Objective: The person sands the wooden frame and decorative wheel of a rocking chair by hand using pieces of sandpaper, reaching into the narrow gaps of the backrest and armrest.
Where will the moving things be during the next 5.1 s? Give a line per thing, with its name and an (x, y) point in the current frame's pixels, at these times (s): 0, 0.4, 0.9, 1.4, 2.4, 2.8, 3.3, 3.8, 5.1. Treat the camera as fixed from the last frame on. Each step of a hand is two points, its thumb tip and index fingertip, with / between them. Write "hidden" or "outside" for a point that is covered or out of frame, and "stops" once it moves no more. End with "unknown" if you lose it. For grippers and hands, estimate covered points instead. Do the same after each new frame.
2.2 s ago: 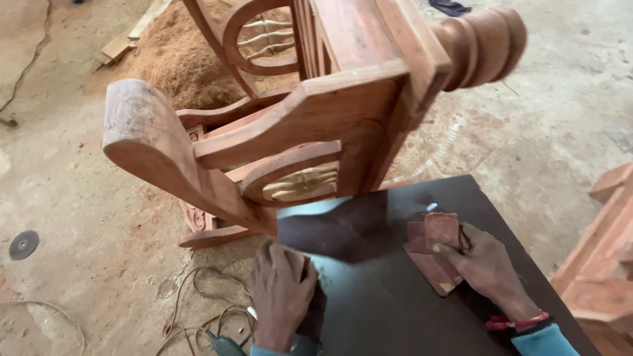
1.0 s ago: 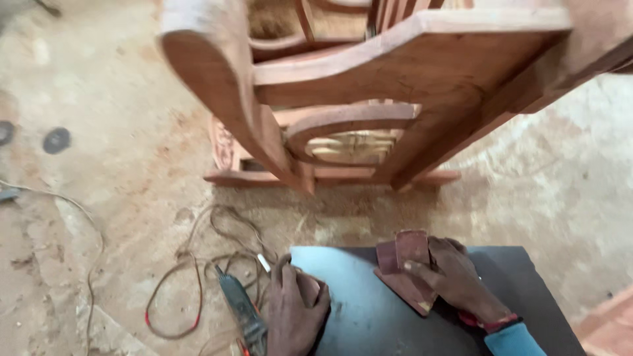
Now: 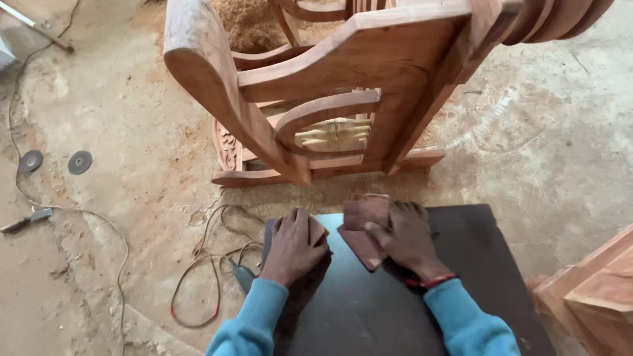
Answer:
dark square-topped stool: (391, 287) (386, 300) (386, 278) stops
stack of maroon sandpaper pieces: (364, 229) (359, 222) (366, 236) (385, 312) (385, 312) (385, 312) (385, 312) (366, 320) (391, 305)
small square sanding block: (316, 230) (347, 232) (335, 221) (371, 213) (373, 274) (352, 303) (358, 267) (336, 249) (392, 290)
flat narrow sandpaper strip: hidden hidden outside outside (390, 241) (367, 249) (381, 281) (342, 267) (353, 175)
left hand: (326, 243)/(307, 221) (355, 238)/(338, 232) (356, 231)/(344, 202) (385, 221)/(371, 208) (381, 294)/(372, 255) (367, 319)/(351, 279) (381, 279)/(360, 262) (351, 258)/(336, 244) (354, 178)/(345, 159)
right hand: (369, 229)/(383, 214) (367, 238)/(376, 224) (394, 255)/(395, 204) outside (420, 224)/(406, 224) (383, 227)/(377, 232) (389, 252)/(388, 254) outside/(361, 298) (403, 294)/(388, 272)

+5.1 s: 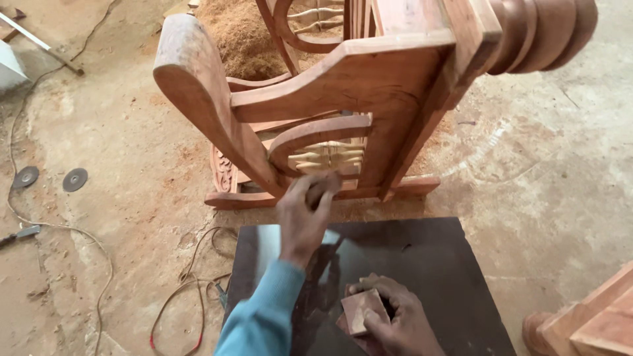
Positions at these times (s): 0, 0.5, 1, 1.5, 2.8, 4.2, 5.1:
stack of maroon sandpaper pieces: (366, 331) (362, 318) (369, 324) (378, 332) (377, 309) (365, 55) (356, 48)
small square sanding block: (364, 311) (363, 307) (363, 308) (363, 309) (376, 290) (342, 50) (346, 31)
flat narrow sandpaper strip: (324, 188) (361, 122) (366, 123) (372, 116) (362, 236) (345, 144) (362, 136)
left hand: (328, 193)/(321, 174) (359, 134)/(358, 115) (372, 138)/(367, 116) (369, 140)/(364, 118) (359, 255)/(355, 231) (350, 162)/(342, 141) (368, 142)/(361, 131)
right hand: (374, 317)/(361, 293) (365, 299)/(364, 285) (360, 297)/(363, 264) (368, 339)/(368, 278) (383, 300)/(372, 261) (345, 32)/outside (356, 20)/outside

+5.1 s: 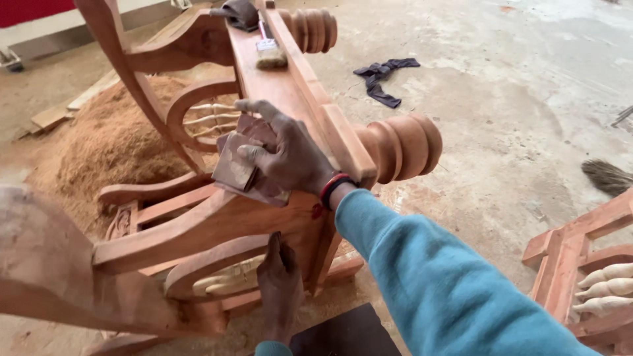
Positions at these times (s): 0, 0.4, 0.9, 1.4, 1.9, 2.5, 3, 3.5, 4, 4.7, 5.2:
stack of maroon sandpaper pieces: (254, 163) (260, 150) (316, 234) (312, 211) (307, 207) (310, 207) (315, 210) (305, 207) (304, 205) (305, 195) (305, 196)
small square sanding block: (237, 161) (243, 147) hidden hidden hidden hidden hidden hidden hidden hidden hidden
flat narrow sandpaper strip: (278, 240) (277, 244) (275, 238) (276, 234) (276, 237) (281, 244) (284, 245) (277, 247) (276, 250) (265, 246) (154, 284)
left hand: (285, 246)/(277, 233) (282, 247)/(278, 236) (275, 242)/(272, 233) (284, 244)/(277, 228) (291, 253)/(281, 233) (294, 256)/(278, 230) (293, 250)/(284, 234) (283, 249)/(280, 247) (289, 263)/(278, 243) (274, 253)/(267, 239) (172, 286)/(164, 275)
right hand: (245, 151)/(241, 107) (254, 133)/(260, 95) (306, 239)/(275, 220) (324, 217)/(286, 211) (304, 208)/(297, 194) (310, 204)/(294, 191) (305, 204)/(297, 194) (308, 215)/(289, 203) (308, 211)/(284, 194) (310, 195)/(285, 180) (300, 194)/(285, 181)

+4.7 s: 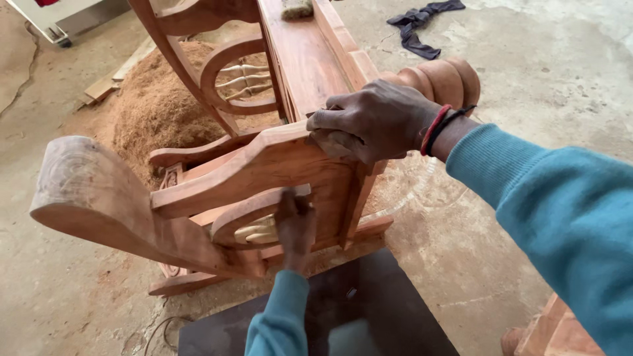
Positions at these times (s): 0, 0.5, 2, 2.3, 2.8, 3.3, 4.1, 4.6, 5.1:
stack of maroon sandpaper pieces: (334, 141) (334, 142) (425, 119) (526, 138) hidden hidden hidden (227, 181) (231, 168)
small square sanding block: hidden hidden (412, 111) (515, 121) hidden hidden hidden hidden (235, 172)
flat narrow sandpaper strip: (297, 201) (197, 232) (308, 191) (309, 192) (308, 191) (310, 191) (307, 204) (307, 187) (303, 192)
left hand: (306, 208)/(299, 194) (213, 234)/(206, 225) (312, 199)/(304, 187) (314, 198)/(305, 189) (313, 200)/(303, 188) (314, 202)/(305, 192) (310, 200)/(305, 199) (309, 197)/(301, 185) (308, 196)/(303, 197)
right hand: (340, 141)/(313, 126) (329, 139)/(314, 127) (443, 81)/(441, 65) (539, 110)/(548, 94) (360, 217)/(335, 223) (363, 191)/(350, 191) (257, 197)/(216, 204) (223, 171)/(191, 168) (240, 164)/(200, 139)

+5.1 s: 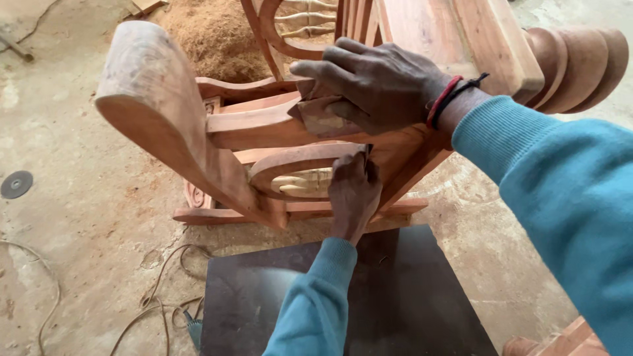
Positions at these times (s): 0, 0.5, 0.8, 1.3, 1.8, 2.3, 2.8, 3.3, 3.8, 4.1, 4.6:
stack of maroon sandpaper pieces: (321, 111) (332, 114) (338, 105) (333, 100) (334, 102) (334, 111) (335, 109) (337, 110) (331, 104) stops
small square sanding block: (324, 116) (335, 121) (341, 111) (337, 107) (335, 109) (337, 119) (338, 117) (340, 118) (334, 110) stops
flat narrow sandpaper strip: (367, 154) (373, 162) (376, 157) (373, 151) (373, 153) (372, 159) (370, 161) (374, 167) (370, 155) stops
left hand: (372, 159)/(365, 159) (383, 169)/(378, 147) (385, 170)/(380, 143) (383, 166)/(376, 142) (384, 165)/(377, 146) (380, 158)/(380, 159) (378, 167)/(375, 152) (385, 180)/(374, 154) (380, 166)/(372, 145) (380, 167)/(372, 143) (384, 160)/(382, 144)
right hand: (329, 108)/(300, 70) (345, 105)/(324, 78) (343, 97)/(329, 71) (335, 97)/(326, 62) (341, 101)/(331, 70) (341, 109)/(334, 79) (338, 109)/(340, 79) (338, 103)/(347, 72) (340, 98)/(343, 69) (338, 95)/(344, 69) (340, 105)/(343, 73)

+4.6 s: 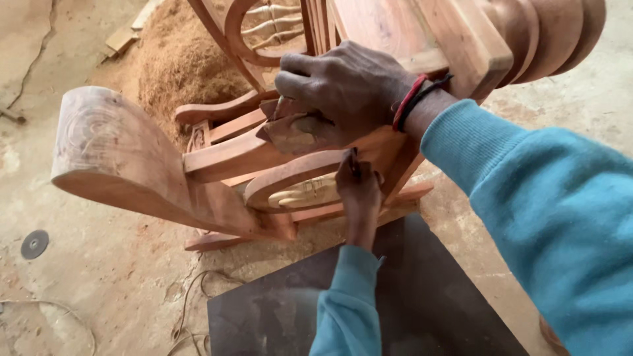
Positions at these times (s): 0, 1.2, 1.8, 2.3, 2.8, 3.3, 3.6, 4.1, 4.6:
stack of maroon sandpaper pieces: (289, 129) (288, 124) (291, 123) (287, 128) (285, 126) (283, 133) (281, 132) (282, 134) (285, 141)
small square sanding block: (294, 134) (292, 130) (296, 130) (292, 134) (291, 133) (288, 139) (287, 139) (289, 140) (290, 147)
left hand: (368, 162)/(364, 146) (365, 158)/(367, 151) (368, 161)/(359, 148) (363, 157)/(369, 162) (363, 150)/(367, 154) (364, 171)/(356, 149) (367, 175)/(359, 154) (367, 175)/(352, 151) (361, 166)/(361, 154)
right hand: (300, 127)/(295, 95) (297, 120)/(296, 87) (297, 116)/(296, 83) (295, 119)/(298, 91) (294, 124)/(298, 94) (288, 123)/(288, 97) (292, 126)/(287, 99) (295, 124)/(289, 92) (294, 130)/(290, 103)

